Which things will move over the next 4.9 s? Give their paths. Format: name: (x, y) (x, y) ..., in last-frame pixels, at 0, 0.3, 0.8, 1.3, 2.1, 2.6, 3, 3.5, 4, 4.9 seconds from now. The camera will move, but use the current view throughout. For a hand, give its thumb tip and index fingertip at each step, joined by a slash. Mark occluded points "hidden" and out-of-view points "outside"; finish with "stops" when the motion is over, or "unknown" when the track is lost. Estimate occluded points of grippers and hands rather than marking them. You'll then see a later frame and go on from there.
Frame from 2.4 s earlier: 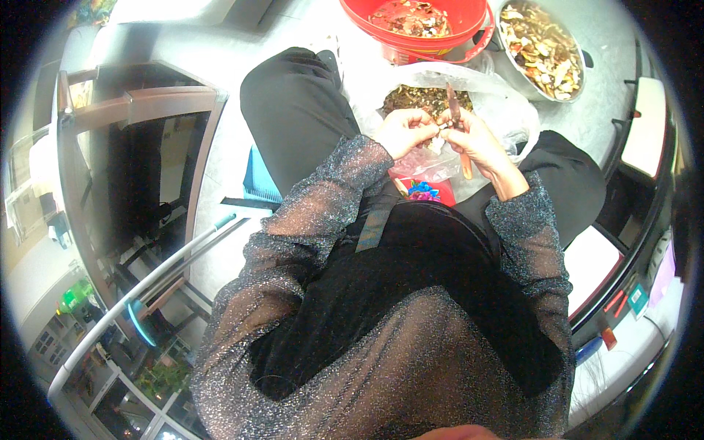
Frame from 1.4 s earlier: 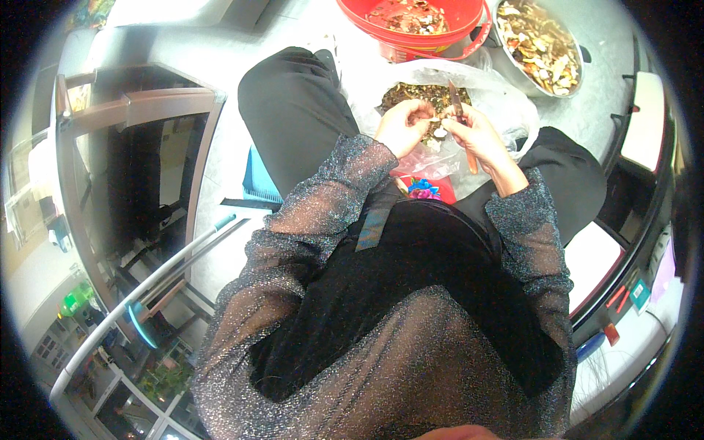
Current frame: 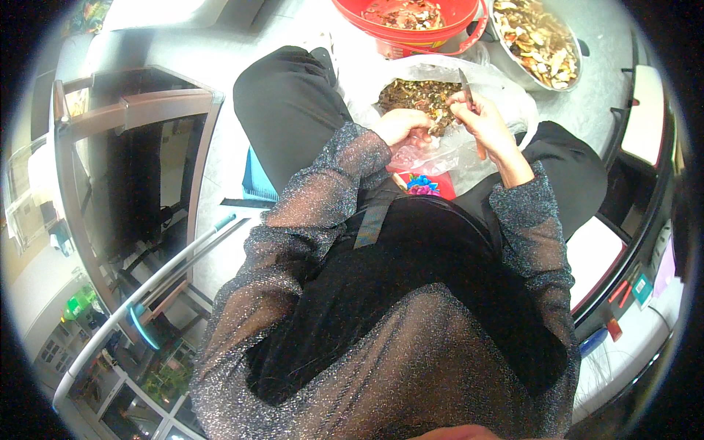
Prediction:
small knife with wooden handle: (471, 106) (465, 108) (463, 110) (463, 110) (468, 107) (462, 110) (445, 118) (441, 118) (449, 117) (498, 83)
pale mushroom piece: (432, 123) (433, 120) (437, 116) (437, 125) (439, 115) (438, 115) (435, 116) (436, 115) (438, 117) (477, 84)
left hand: (427, 122)/(433, 125) (429, 121)/(433, 124) (429, 120)/(433, 124) (432, 118)/(439, 124) (431, 111)/(433, 118) (435, 119)/(437, 123) (429, 116)/(434, 115) (432, 123)/(436, 115) (436, 124)/(437, 109) (435, 89)/(434, 65)
right hand: (451, 106)/(450, 104) (445, 112)/(446, 112) (445, 115)/(449, 116) (445, 113)/(445, 115) (449, 107)/(451, 114) (447, 110)/(442, 111) (450, 121)/(446, 117) (450, 126)/(446, 118) (450, 123)/(450, 118) (481, 80)/(482, 82)

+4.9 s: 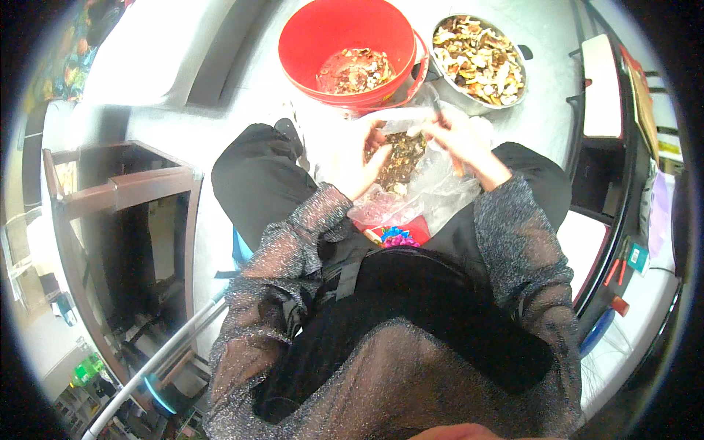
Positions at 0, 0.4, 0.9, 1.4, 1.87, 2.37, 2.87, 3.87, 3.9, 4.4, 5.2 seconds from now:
small knife with wooden handle: (444, 124) (497, 61) (430, 90) (457, 78) (452, 74) (422, 88) (409, 141) (414, 150) (414, 150) (418, 150) (421, 150)
white and yellow mushroom cap piece: hidden hidden hidden hidden (367, 50) (382, 103) (385, 159) (390, 161) (390, 161) (381, 161) (397, 156)
left hand: (386, 148)/(381, 125) (354, 91)/(349, 81) (344, 64)/(342, 63) (361, 59)/(358, 53) (368, 50)/(365, 51) (376, 102)/(380, 101) (382, 158)/(387, 153) (384, 167)/(386, 159) (383, 167)/(386, 159) (375, 163)/(380, 156) (385, 163)/(386, 159)
right hand: (427, 127)/(430, 127) (479, 53)/(476, 51) (417, 94)/(409, 99) (443, 87)/(433, 84) (439, 81)/(430, 83) (407, 105)/(405, 101) (393, 159)/(398, 155) (398, 159)/(397, 162) (397, 159)/(398, 161) (408, 157)/(411, 156) (402, 151)/(404, 156)

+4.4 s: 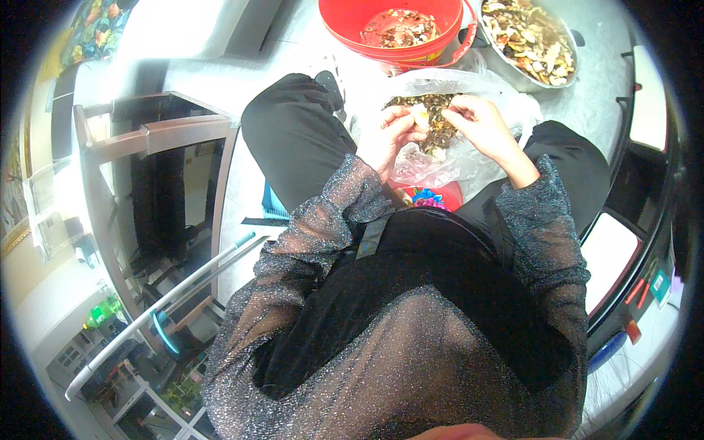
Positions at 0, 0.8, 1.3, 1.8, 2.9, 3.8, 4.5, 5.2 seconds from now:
small knife with wooden handle: (459, 111) (461, 109) (456, 110) (467, 101) (522, 33) (503, 28) (451, 95) (470, 116)
white and yellow mushroom cap piece: (419, 117) (435, 113) (432, 117) (443, 105) hidden hidden hidden hidden
brownish mushroom piece: hidden hidden hidden hidden hidden (397, 2) (429, 106) (450, 114)
left hand: (412, 117)/(419, 112) (423, 119)/(424, 116) (425, 124)/(426, 119) (425, 116)/(424, 116) (423, 23)/(421, 23) (401, 4)/(401, 5) (430, 96)/(429, 98) (416, 104)/(420, 105)
right hand: (447, 116)/(451, 116) (441, 108)/(443, 114) (437, 113)/(436, 116) (449, 101)/(448, 106) (507, 38)/(499, 35) (492, 32)/(483, 32) (436, 107)/(438, 102) (456, 107)/(454, 112)

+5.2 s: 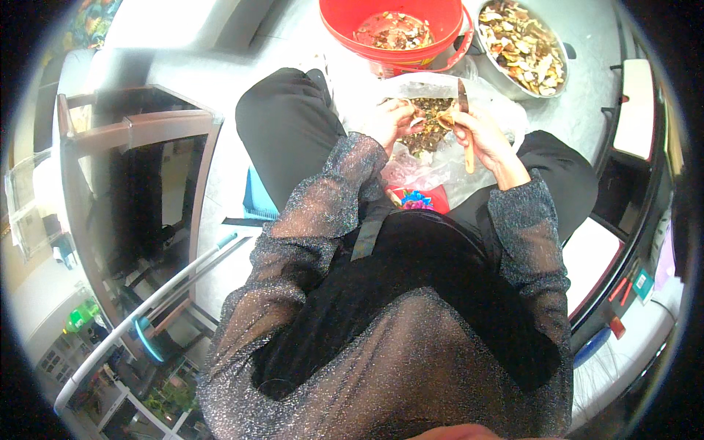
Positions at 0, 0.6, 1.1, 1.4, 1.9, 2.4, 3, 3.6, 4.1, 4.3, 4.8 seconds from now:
small knife with wooden handle: (465, 121) (460, 127) (463, 127) (459, 132) (453, 116) (458, 113) (464, 109) (463, 118) (463, 116) (454, 117) (440, 123)
brownish mushroom piece: (445, 119) (420, 117) (425, 106) (436, 121) stops
left hand: (413, 107)/(415, 108) (423, 116)/(423, 119) (423, 121)/(427, 105) (431, 129)/(431, 119) (428, 127)/(427, 125) (426, 120)/(425, 118) (424, 116)/(427, 114) (430, 122)/(432, 121) (431, 130)/(430, 129) (432, 133)/(428, 130) (426, 128)/(425, 124)
right hand: (452, 112)/(449, 116) (447, 116)/(444, 119) (447, 115)/(448, 120) (445, 116)/(443, 122) (434, 124)/(434, 121) (442, 119)/(441, 117) (451, 113)/(449, 113) (447, 117)/(443, 120) (447, 117)/(444, 117) (440, 125)/(438, 121) (446, 129)/(442, 124)

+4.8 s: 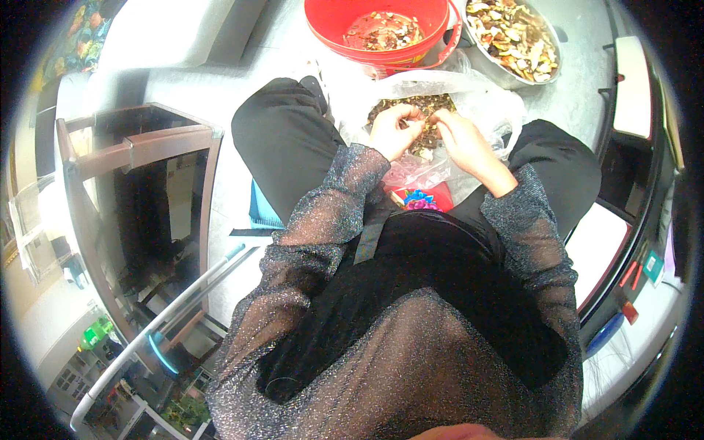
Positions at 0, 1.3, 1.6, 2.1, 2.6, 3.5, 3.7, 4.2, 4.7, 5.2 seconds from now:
small knife with wooden handle: (436, 120) (429, 121) (450, 113) (448, 116) (439, 119) (451, 102) (436, 115) (434, 119) (447, 109) (441, 115)
brownish mushroom piece: (426, 120) (425, 123) (427, 117) (428, 121) (426, 120) (431, 106) (423, 113) (424, 120) stops
left hand: (421, 126)/(420, 122) (422, 128)/(424, 125) (425, 124)/(426, 116) (426, 131)/(427, 114) (423, 124)/(423, 110) (410, 100)/(429, 106) (423, 120)/(434, 114) (425, 127)/(430, 119) (421, 115)/(426, 117) (423, 118)/(428, 120)
right hand: (441, 125)/(437, 121) (442, 131)/(438, 125) (439, 117)/(438, 116) (435, 120)/(440, 122) (432, 126)/(430, 121) (448, 108)/(442, 97) (440, 120)/(434, 111) (439, 127)/(438, 118) (444, 118)/(444, 110) (437, 122)/(435, 113)

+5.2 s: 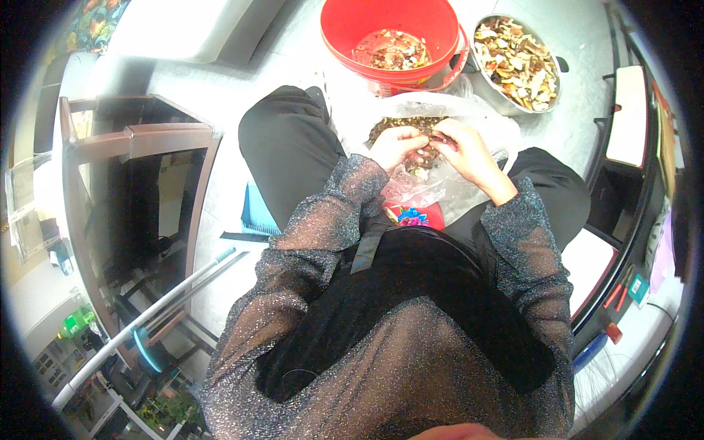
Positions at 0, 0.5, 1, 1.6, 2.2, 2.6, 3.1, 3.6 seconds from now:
small knife with wooden handle: (442, 137) (494, 99) (478, 99) (468, 91) (495, 69) (484, 73) (463, 106) (458, 136)
small white mushroom piece: hidden hidden hidden hidden hidden (418, 42) (431, 115) (432, 152)
left hand: (424, 139)/(429, 141) (416, 122)/(423, 125) (416, 122)/(421, 128) (394, 40)/(390, 42) (401, 62)/(399, 60) (417, 45)/(414, 42) (426, 117)/(427, 108) (423, 154)/(423, 144)
right hand: (437, 144)/(437, 135) (486, 99)/(484, 92) (470, 99)/(470, 92) (455, 97)/(447, 97) (478, 72)/(470, 70) (470, 75)/(462, 75) (447, 103)/(440, 101) (443, 154)/(440, 148)

